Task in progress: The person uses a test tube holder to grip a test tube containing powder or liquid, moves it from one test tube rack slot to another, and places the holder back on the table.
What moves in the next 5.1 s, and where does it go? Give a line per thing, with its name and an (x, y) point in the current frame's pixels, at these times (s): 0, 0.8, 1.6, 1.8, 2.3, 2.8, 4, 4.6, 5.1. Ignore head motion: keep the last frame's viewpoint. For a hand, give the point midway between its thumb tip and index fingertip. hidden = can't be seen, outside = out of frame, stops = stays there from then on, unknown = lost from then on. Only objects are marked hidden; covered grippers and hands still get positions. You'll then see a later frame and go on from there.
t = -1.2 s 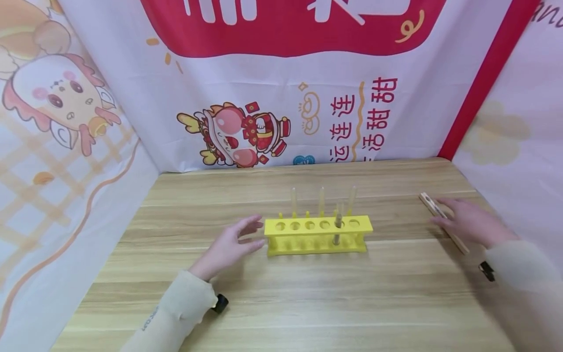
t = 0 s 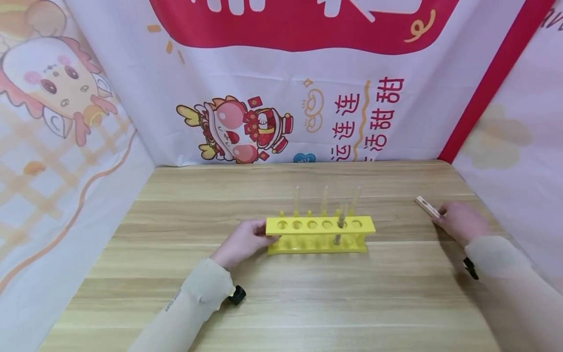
wooden test tube holder: (435, 212) (426, 201) (402, 206) (398, 207) (383, 203) (369, 201) (361, 209) (359, 216) (358, 218)
right hand: (430, 219) (422, 205) (402, 219) (398, 219) (387, 213) (373, 209) (365, 218) stops

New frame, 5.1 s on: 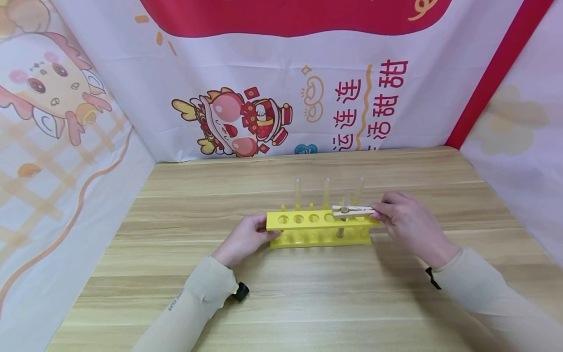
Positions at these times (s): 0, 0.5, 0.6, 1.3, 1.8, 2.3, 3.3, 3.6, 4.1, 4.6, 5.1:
wooden test tube holder: (361, 210) (360, 211) (360, 212) (364, 210) (363, 205) (368, 192) (389, 170) (392, 171) (392, 177) (389, 182) (387, 188)
glass test tube with dark powder: (344, 214) (344, 214) (344, 214) (347, 214) (347, 210) (349, 197) (367, 174) (370, 175) (372, 182) (369, 187) (368, 193)
right hand: (366, 212) (365, 212) (365, 213) (368, 211) (369, 207) (375, 196) (397, 171) (399, 172) (400, 176) (398, 184) (394, 191)

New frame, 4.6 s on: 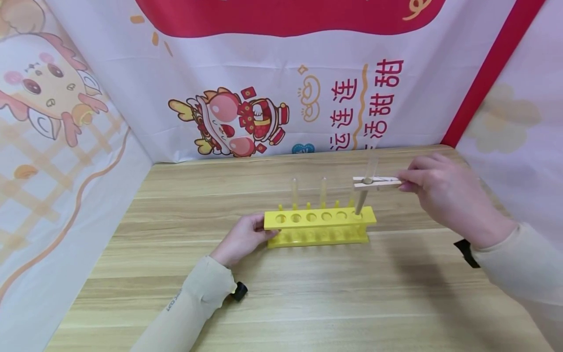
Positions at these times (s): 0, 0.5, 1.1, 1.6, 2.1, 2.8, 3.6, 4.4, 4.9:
wooden test tube holder: (384, 181) (383, 186) (379, 194) (377, 199) (375, 204) (373, 207) (375, 204) (386, 180) (407, 167)
glass test tube with dark powder: (365, 186) (364, 191) (362, 198) (360, 205) (358, 209) stops
right hand: (394, 182) (390, 189) (386, 197) (383, 202) (381, 208) (379, 210) (382, 206) (394, 183) (413, 172)

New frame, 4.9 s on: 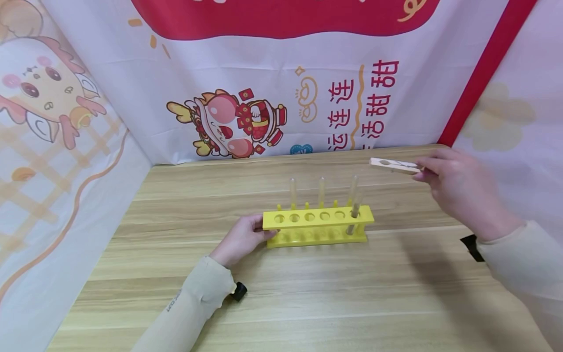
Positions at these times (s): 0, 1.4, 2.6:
wooden test tube holder: (404, 166) (441, 179) (443, 203)
right hand: (409, 171) (435, 192) (443, 215)

